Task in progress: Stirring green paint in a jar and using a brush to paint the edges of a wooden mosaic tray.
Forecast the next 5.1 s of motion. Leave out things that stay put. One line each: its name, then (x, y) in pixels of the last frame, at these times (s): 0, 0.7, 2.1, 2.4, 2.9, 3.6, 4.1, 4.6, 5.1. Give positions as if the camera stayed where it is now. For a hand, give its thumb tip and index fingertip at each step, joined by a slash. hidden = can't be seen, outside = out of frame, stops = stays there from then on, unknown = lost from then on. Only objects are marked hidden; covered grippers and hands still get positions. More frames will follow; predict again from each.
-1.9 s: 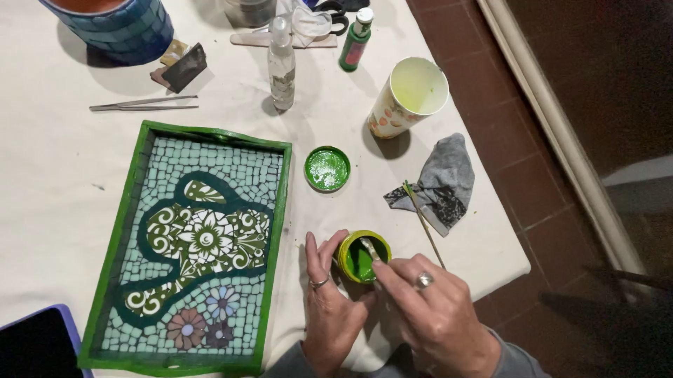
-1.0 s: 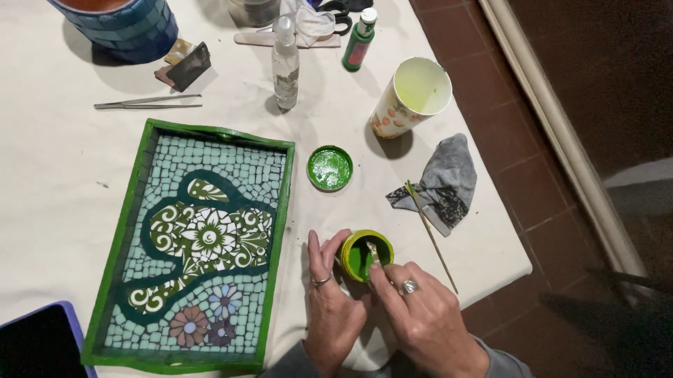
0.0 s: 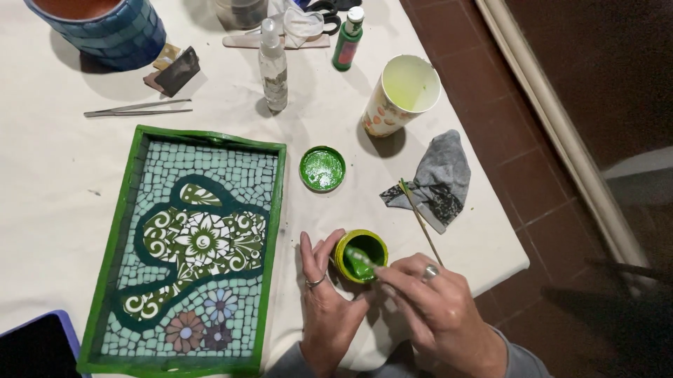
wooden-handled flat paintbrush: (371, 266) (376, 264) (441, 266) (389, 291) (403, 275) (399, 257) (391, 260) (387, 254) (386, 256)
left hand: (386, 288)/(306, 234) (382, 282)/(305, 233) (381, 278)/(302, 232) (370, 287)/(303, 231) (378, 286)/(310, 231) (391, 292)/(309, 232) (384, 292)/(314, 233) stops
right hand: (388, 291)/(374, 271) (383, 294)/(374, 272) (464, 270)/(457, 258) (409, 335)/(393, 308) (429, 304)/(413, 285) (414, 287)/(405, 267) (409, 283)/(397, 270) (404, 283)/(392, 262) (406, 280)/(394, 263)

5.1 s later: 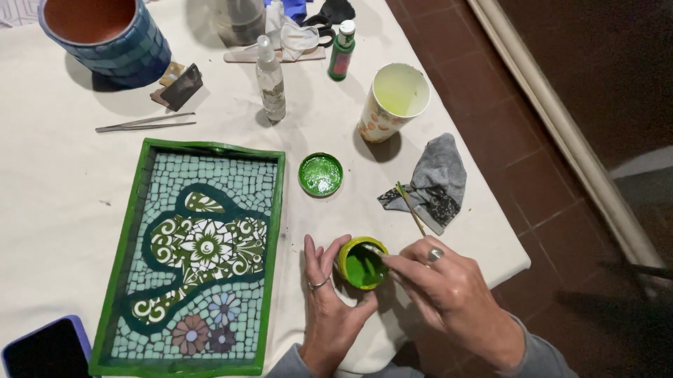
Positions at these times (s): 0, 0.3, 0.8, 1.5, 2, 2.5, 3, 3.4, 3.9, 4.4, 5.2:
yellow-rimmed jar of green paint: (362, 264) (363, 261) (362, 262) (362, 263) (361, 261) (360, 262) (362, 262) (365, 264) (383, 288) (392, 302) (396, 314)
wooden-handled flat paintbrush: (379, 253) (366, 280) (375, 257) (373, 258) (367, 257) (369, 275) (367, 263) (390, 260) (416, 276) (421, 287) (425, 301)
left hand: (379, 292)/(309, 238) (388, 294)/(310, 236) (372, 295)/(309, 236) (374, 293)/(310, 235) (373, 295)/(310, 235) (385, 296)/(308, 237) (380, 296)/(312, 236) (378, 290)/(305, 232) (388, 332)/(381, 266) (397, 339)/(351, 245) (397, 354)/(367, 244)
right hand: (399, 277)/(386, 259) (387, 293)/(373, 287) (398, 275)/(388, 266) (391, 267)/(382, 263) (382, 274)/(373, 264) (389, 284)/(378, 282) (388, 277)/(379, 270) (415, 276)/(404, 266) (439, 302)/(428, 284) (444, 304)/(434, 294) (448, 325)/(435, 312)

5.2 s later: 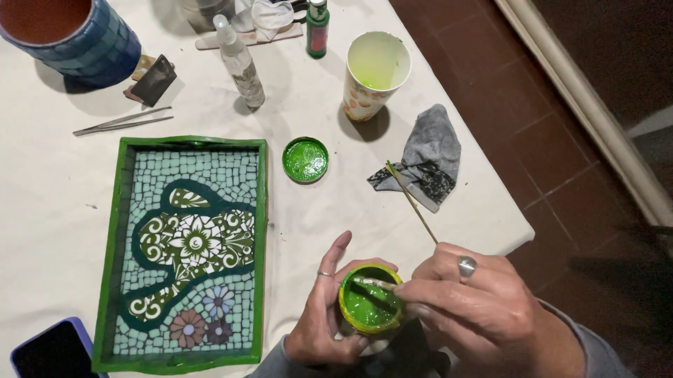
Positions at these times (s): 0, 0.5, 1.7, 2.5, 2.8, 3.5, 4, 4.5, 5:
yellow-rimmed jar of green paint: (371, 299) (376, 302) (362, 274) (358, 267) (359, 269) (361, 271) (364, 276) (361, 286) (354, 285)
wooden-handled flat paintbrush: (387, 286) (390, 289) (377, 283) (370, 281) (372, 266) (362, 270) (372, 289) (392, 293) (367, 280)
left hand: (370, 339)/(343, 230) (373, 341)/(342, 232) (372, 312)/(311, 226) (369, 302)/(302, 225) (380, 298)/(306, 227) (373, 307)/(307, 227) (377, 313)/(327, 234) (330, 310)/(354, 246) (324, 290)/(350, 252)
right hand: (410, 309)/(397, 297) (410, 316)/(401, 303) (392, 301)/(385, 294) (379, 286)/(376, 283) (387, 273)/(382, 271) (378, 281)/(367, 280) (392, 291)/(381, 296) (423, 315)/(410, 303) (374, 307)/(375, 297)

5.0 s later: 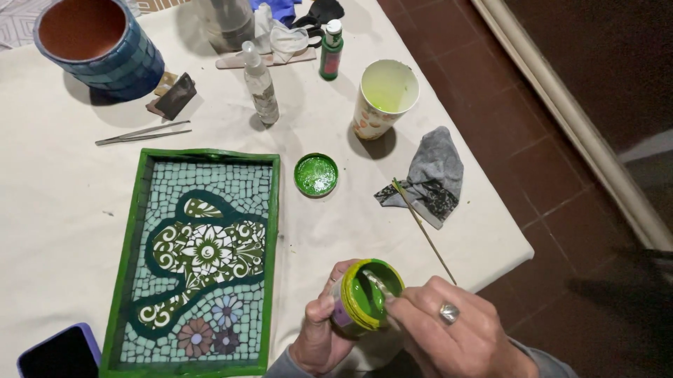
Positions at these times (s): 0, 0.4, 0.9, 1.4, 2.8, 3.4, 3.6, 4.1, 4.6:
wooden-handled flat paintbrush: (383, 290) (393, 283) (400, 286) (392, 295) (384, 296) (376, 295) (387, 279) (370, 304) (380, 293)
left hand: (338, 299)/(363, 264) (338, 300)/(359, 260) (344, 306)/(358, 258) (333, 305)/(356, 251) (336, 298)/(352, 236) (338, 285)/(371, 247) (340, 281)/(378, 254) (342, 281)/(380, 258) (339, 281)/(372, 252)
right hand: (390, 316)/(390, 306) (413, 305)/(409, 302) (413, 304)/(412, 297) (406, 309)/(400, 304) (401, 315)/(391, 308) (398, 319)/(385, 307) (405, 304)/(398, 291) (390, 325)/(377, 315) (403, 318)/(391, 303)

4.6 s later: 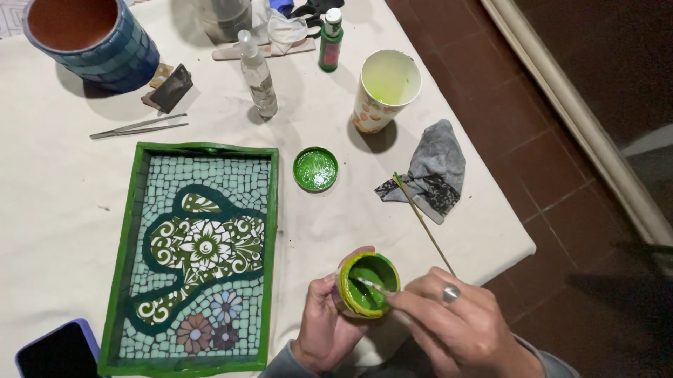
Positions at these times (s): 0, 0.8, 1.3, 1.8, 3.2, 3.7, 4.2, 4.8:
yellow-rimmed jar of green paint: (366, 286) (360, 281) (362, 281) (358, 276) (359, 274) (349, 275) (336, 246) (339, 249)
wooden-handled flat paintbrush: (379, 289) (391, 272) (388, 281) (419, 265) (374, 233) (333, 232) (319, 213) (335, 216)
clear spray bottle: (258, 77) (258, 77) (258, 77) (258, 77) (270, 84) hidden hidden (407, 289)
left hand: (337, 277)/(370, 247) (331, 273)/(360, 239) (334, 280)/(351, 233) (331, 280)/(344, 231) (328, 292)/(354, 233) (346, 319)/(338, 238) (354, 277)/(305, 226) (359, 277)/(307, 236)
right hand: (402, 314)/(390, 299) (407, 301)/(399, 285) (412, 303)/(405, 293) (451, 262)/(437, 250) (265, 92)/(270, 57) unknown

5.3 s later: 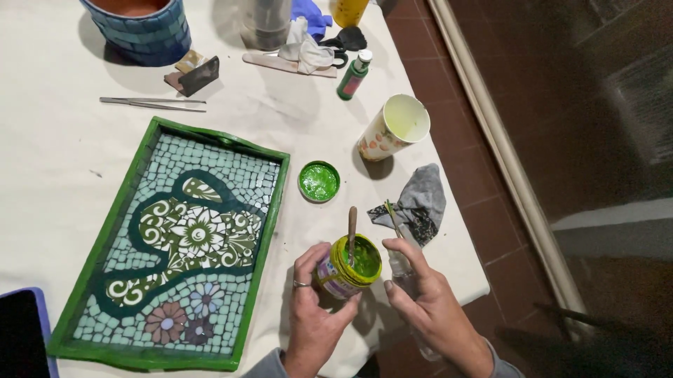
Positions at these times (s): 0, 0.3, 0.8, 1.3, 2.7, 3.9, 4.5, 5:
yellow-rimmed jar of green paint: (348, 268) (351, 268) (352, 270) (352, 269) (352, 268) (342, 266) (355, 270) (365, 286)
wooden-handled flat paintbrush: (352, 235) (356, 236) (358, 237) (358, 235) (358, 235) (343, 232) (380, 264) (372, 294)
clear spray bottle: (408, 291) (406, 282) (407, 284) (406, 282) (410, 281) (298, 84) (304, 76) (304, 76)
left hand: (361, 297)/(325, 245) (359, 301)/(327, 248) (360, 301)/(328, 248) (359, 301)/(329, 249) (359, 300)/(328, 249) (355, 292)/(319, 248) (361, 305)/(332, 244) (378, 311)/(353, 257)
right hand: (391, 290)/(383, 240) (390, 288)/(388, 230) (394, 292)/(388, 235) (396, 293)/(387, 243) (397, 297)/(388, 250) (288, 80)/outside (391, 268)/(384, 268) (393, 322)/(381, 299)

